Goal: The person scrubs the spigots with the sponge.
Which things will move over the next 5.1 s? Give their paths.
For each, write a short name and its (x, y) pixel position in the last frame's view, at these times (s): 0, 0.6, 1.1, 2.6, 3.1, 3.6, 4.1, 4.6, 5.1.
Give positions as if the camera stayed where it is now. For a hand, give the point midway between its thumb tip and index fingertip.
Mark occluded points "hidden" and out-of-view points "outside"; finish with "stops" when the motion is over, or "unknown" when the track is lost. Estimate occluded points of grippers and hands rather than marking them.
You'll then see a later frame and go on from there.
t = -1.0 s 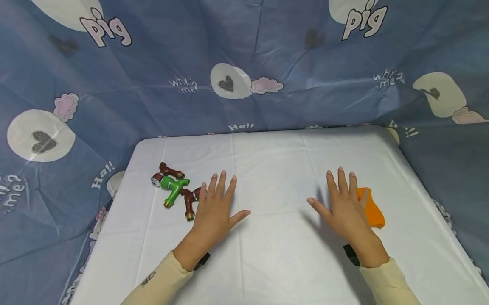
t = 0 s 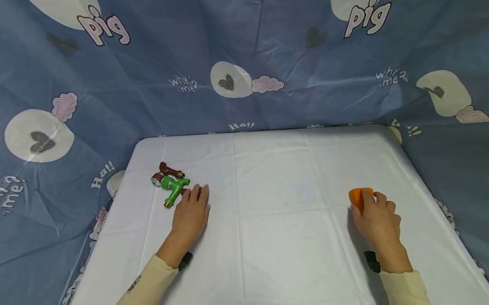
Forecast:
brown spigot with brass thread: (187, 193) (200, 194) (202, 194) (247, 182) (244, 187) (245, 192) (248, 191) (249, 179) (249, 189)
orange sponge: (361, 199) (358, 197) (335, 188) (252, 203) (257, 195) (269, 188) (279, 178) (263, 189) (274, 185)
left hand: (203, 196) (200, 193) (200, 189) (238, 181) stops
right hand: (353, 199) (355, 202) (333, 190) (245, 213) (251, 206) (267, 199) (276, 194) (257, 201) (269, 197)

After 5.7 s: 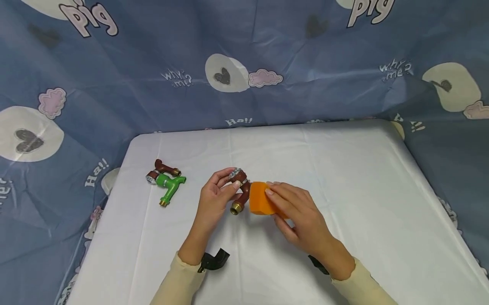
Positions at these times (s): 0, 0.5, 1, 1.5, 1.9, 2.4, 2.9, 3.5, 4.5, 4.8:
brown spigot with brass thread: (242, 191) (241, 190) (242, 191) (247, 195) (247, 210) (253, 201) (254, 198) (254, 209) (250, 196) (249, 192)
orange sponge: (264, 200) (260, 201) (269, 199) (271, 199) (260, 194) (273, 195) (287, 193) (267, 189) (292, 198) (283, 200)
left hand: (232, 176) (233, 176) (231, 178) (237, 182) (243, 186) (243, 185) (244, 184) (248, 190) (240, 180) (240, 175)
right hand: (264, 203) (260, 204) (271, 203) (271, 201) (263, 198) (276, 199) (288, 197) (268, 193) (287, 197) (277, 195)

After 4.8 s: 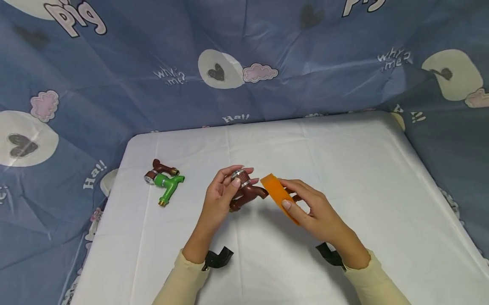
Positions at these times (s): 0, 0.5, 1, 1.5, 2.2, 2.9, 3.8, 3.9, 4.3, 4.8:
brown spigot with brass thread: (246, 191) (239, 184) (235, 182) (229, 179) (239, 180) (249, 175) (254, 175) stops
orange sponge: (280, 197) (265, 190) (255, 188) (247, 201) (257, 184) (271, 189) (281, 184) (278, 184) (278, 195) (282, 203)
left hand: (236, 173) (228, 165) (225, 164) (221, 161) (226, 167) (234, 167) (238, 169) (240, 169) (237, 167) (241, 171)
right hand: (274, 193) (261, 186) (250, 184) (243, 197) (254, 185) (266, 190) (276, 186) (275, 186) (274, 196) (278, 198)

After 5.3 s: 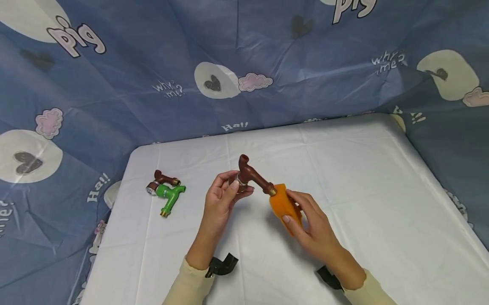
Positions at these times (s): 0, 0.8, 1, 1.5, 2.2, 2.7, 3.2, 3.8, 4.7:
brown spigot with brass thread: (249, 175) (254, 178) (261, 180) (263, 184) (259, 189) (258, 188) (260, 191) (258, 183) (262, 190)
orange sponge: (285, 207) (265, 205) (263, 203) (273, 201) (287, 196) (276, 193) (285, 194) (278, 196) (294, 192)
left hand: (234, 178) (249, 189) (253, 191) (256, 193) (253, 192) (258, 199) (256, 196) (258, 193) (258, 192)
right hand: (279, 204) (265, 207) (264, 206) (276, 204) (283, 196) (274, 198) (283, 197) (274, 197) (293, 198)

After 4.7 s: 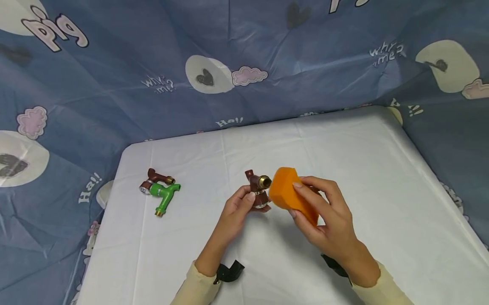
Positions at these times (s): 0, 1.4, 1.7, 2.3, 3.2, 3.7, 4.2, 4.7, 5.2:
brown spigot with brass thread: (258, 188) (264, 197) (262, 196) (254, 187) (251, 185) stops
orange sponge: (290, 193) (291, 192) (290, 194) (283, 221) (270, 211) (268, 208) (278, 205) (262, 207) (270, 204)
left hand: (254, 191) (258, 201) (255, 199) (249, 193) stops
right hand: (290, 199) (291, 196) (288, 198) (278, 221) (267, 218) (268, 213) (277, 206) (264, 214) (270, 206)

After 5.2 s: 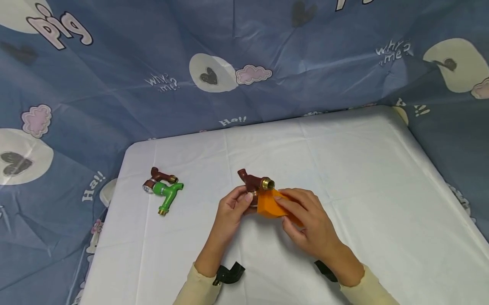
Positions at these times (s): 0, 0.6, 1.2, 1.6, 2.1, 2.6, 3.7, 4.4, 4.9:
brown spigot with brass thread: (254, 186) (252, 181) (247, 184) (244, 181) (243, 179) stops
orange sponge: (274, 204) (264, 206) (273, 196) (279, 199) (265, 200) (269, 206) (259, 207) (263, 201) (264, 202)
left hand: (249, 191) (250, 188) (248, 188) (246, 184) stops
right hand: (274, 207) (266, 211) (272, 200) (276, 202) (263, 204) (263, 203) (259, 211) (262, 204) (264, 205)

